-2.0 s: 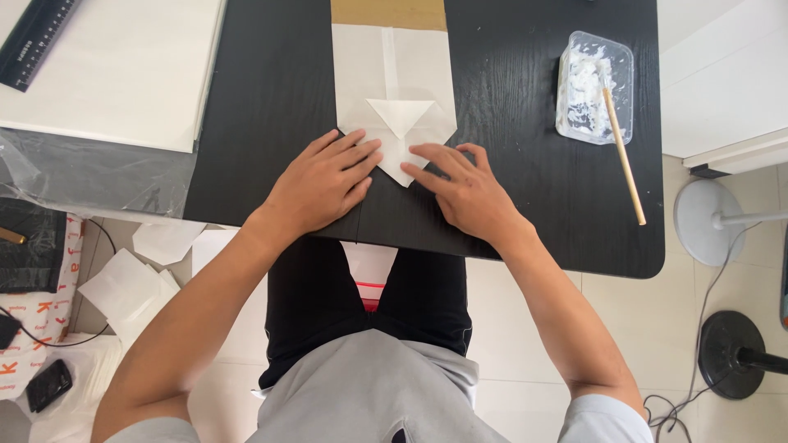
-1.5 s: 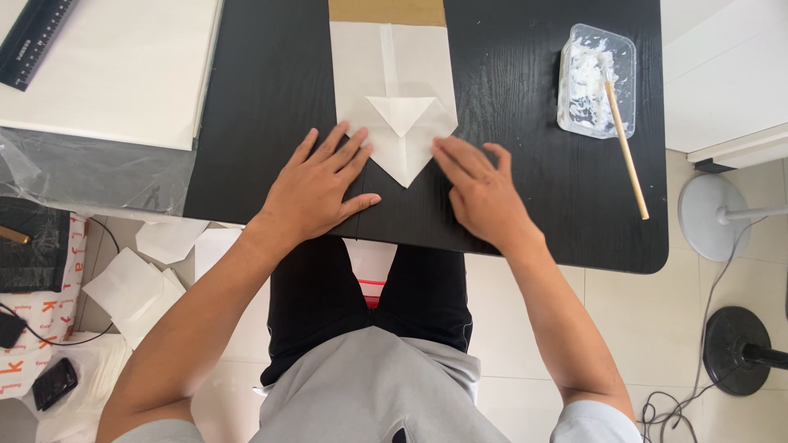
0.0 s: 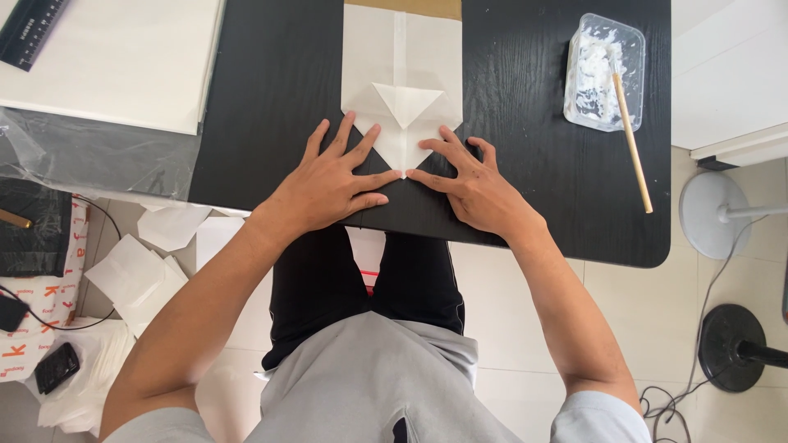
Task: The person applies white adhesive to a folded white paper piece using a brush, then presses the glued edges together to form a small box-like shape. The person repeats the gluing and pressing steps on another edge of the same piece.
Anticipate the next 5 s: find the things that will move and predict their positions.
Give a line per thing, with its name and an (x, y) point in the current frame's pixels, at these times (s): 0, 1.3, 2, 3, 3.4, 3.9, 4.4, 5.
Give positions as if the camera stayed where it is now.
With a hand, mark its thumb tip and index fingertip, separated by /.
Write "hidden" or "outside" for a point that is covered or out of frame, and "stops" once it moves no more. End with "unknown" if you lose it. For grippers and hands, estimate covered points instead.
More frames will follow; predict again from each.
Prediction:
white folded paper bag with brown band: (401, 62) (402, 65) (407, 114) (402, 150) (395, 138) (384, 102) (364, 74) (372, 49)
left hand: (390, 201)/(398, 173) (396, 196)/(407, 161) (383, 234)/(392, 202) (386, 235)/(389, 236) (389, 212)/(391, 206) (391, 178)/(402, 174) (381, 158)/(395, 133) (387, 146)/(398, 112)
right hand: (450, 182)/(407, 176) (433, 192)/(403, 186) (419, 238)/(420, 205) (433, 234)/(435, 232) (434, 210)/(438, 213) (434, 176)/(436, 174) (387, 204)/(397, 164) (552, 171)/(586, 157)

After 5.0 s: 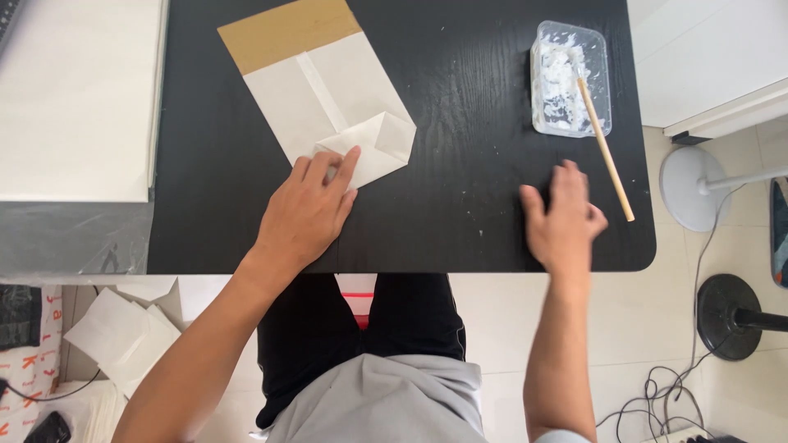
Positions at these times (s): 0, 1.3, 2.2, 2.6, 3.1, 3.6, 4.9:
wooden-handled glue brush: (602, 140) (661, 9) (690, 20) (654, 25) (641, 23) (669, 23) (635, 15)
left hand: (350, 189)/(357, 152) (331, 206)/(350, 194) stops
right hand: (525, 188)/(558, 169) (667, 3)/(636, 32) (753, 4)/(724, 15) (663, 13)/(650, 26) outside/(660, 24) outside (621, 19)/(621, 22)

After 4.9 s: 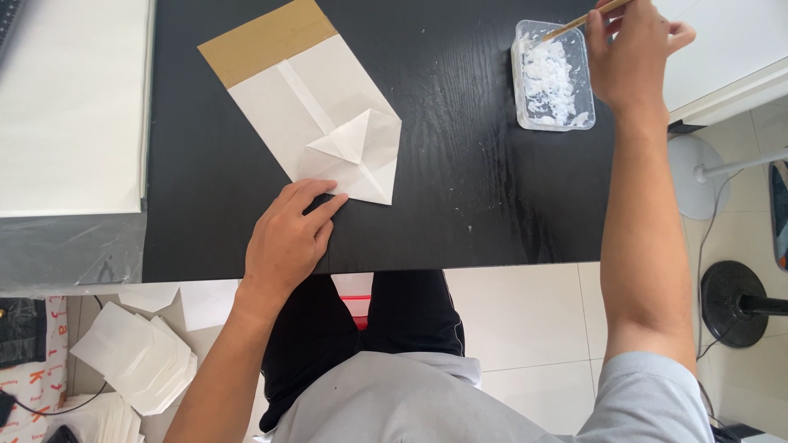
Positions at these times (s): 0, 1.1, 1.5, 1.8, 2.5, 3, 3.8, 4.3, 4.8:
wooden-handled glue brush: (609, 7) (616, 1) outside (624, 0) (645, 5) (638, 63) (516, 141) stops
right hand: (597, 12)/(597, 15) (596, 11)/(593, 11) (599, 12)/(588, 8) (634, 4)/(619, 6) outside/(672, 7) (643, 61)/(637, 62) (498, 141)/(489, 145) stops

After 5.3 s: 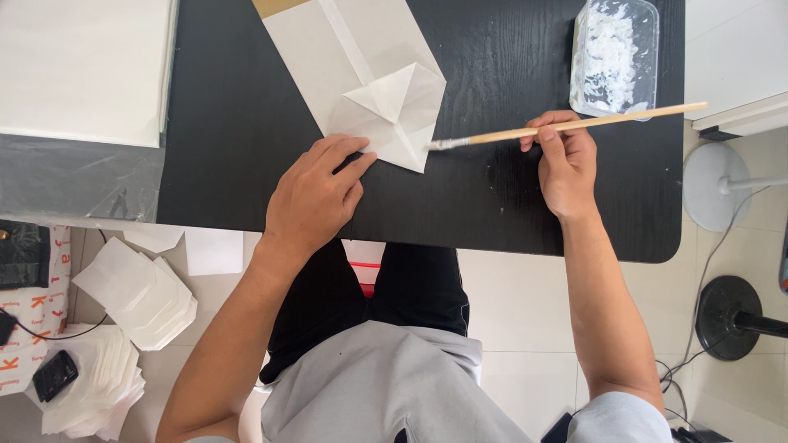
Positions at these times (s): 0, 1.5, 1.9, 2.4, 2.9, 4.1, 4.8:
wooden-handled glue brush: (568, 126) (592, 181) (572, 166) (559, 171) (556, 174) (551, 175) (549, 177)
left hand: (352, 171)/(370, 160) (430, 156)/(449, 142) (434, 154)/(457, 136) (434, 152)/(456, 135) (435, 152)/(457, 134) (437, 155)/(444, 135) (437, 155)/(441, 133)
right hand: (544, 125)/(532, 126) (586, 167)/(574, 155) (556, 150)/(546, 137) (538, 154)/(534, 140) (534, 158)/(531, 145) (530, 160)/(527, 146) (525, 162)/(522, 149)

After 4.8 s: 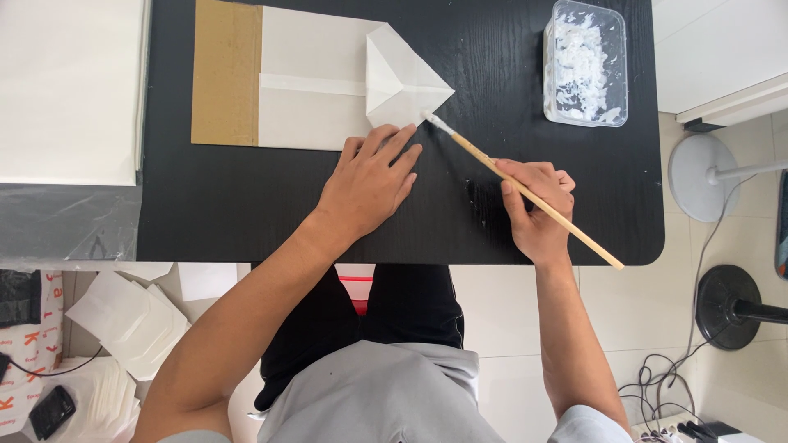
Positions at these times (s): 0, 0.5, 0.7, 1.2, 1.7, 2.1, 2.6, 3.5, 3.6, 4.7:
white folded paper bag with brown band: (315, 80) (315, 80) (314, 80) (315, 80) (313, 80) (315, 81) (314, 80) (313, 81) (314, 80) (329, 51)
wooden-handled glue brush: (524, 190) (532, 183) (530, 186) (532, 184) (526, 188) (535, 182) (523, 194) (527, 198) (524, 192) (515, 154)
left hand: (414, 173)/(417, 152) (413, 174)/(417, 152) (414, 174)/(417, 152) (413, 174)/(417, 152) (413, 175)/(417, 151) (413, 174)/(417, 152) (414, 175)/(417, 153) (413, 175)/(416, 153) (413, 175)/(417, 153) (317, 161)/(323, 139)
right hand: (500, 176)/(496, 164) (514, 169)/(508, 154) (508, 171)/(503, 157) (514, 168)/(508, 155) (505, 173)/(499, 161) (518, 167)/(512, 152) (500, 179)/(497, 165) (504, 181)/(499, 170) (504, 175)/(499, 160) (488, 148)/(489, 142)

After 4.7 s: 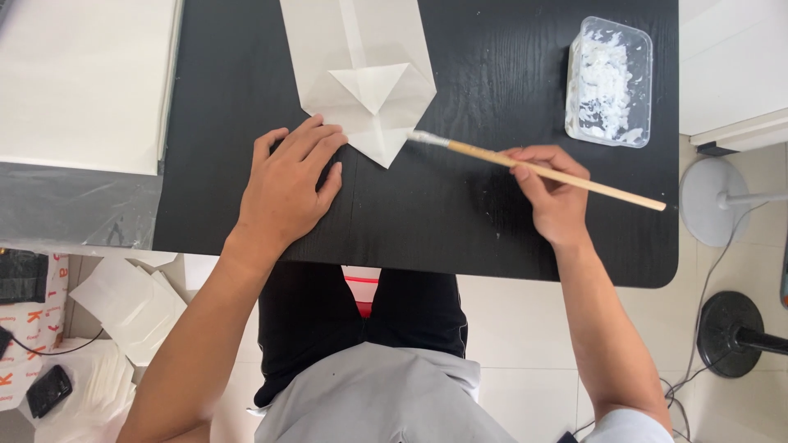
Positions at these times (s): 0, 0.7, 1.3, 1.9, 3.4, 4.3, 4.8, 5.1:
white folded paper bag with brown band: (359, 55) (358, 59) (358, 58) (358, 60) (362, 126) (365, 143) (362, 134) (362, 133)
wooden-handled glue brush: (537, 170) (526, 186) (523, 190) (515, 195) (688, 153) (655, 160) stops
left hand: (338, 163)/(346, 142) (336, 164)/(347, 142) (337, 166)/(348, 144) (337, 165)/(348, 144) (376, 268)/(361, 220) (373, 235)/(350, 215) (358, 218)/(358, 209) (357, 216)/(358, 209)
right hand: (509, 162)/(510, 156) (500, 178)/(501, 171) (496, 183)/(497, 177) (489, 190)/(488, 184) (662, 134)/(667, 132) (619, 192)/(695, 130) unknown

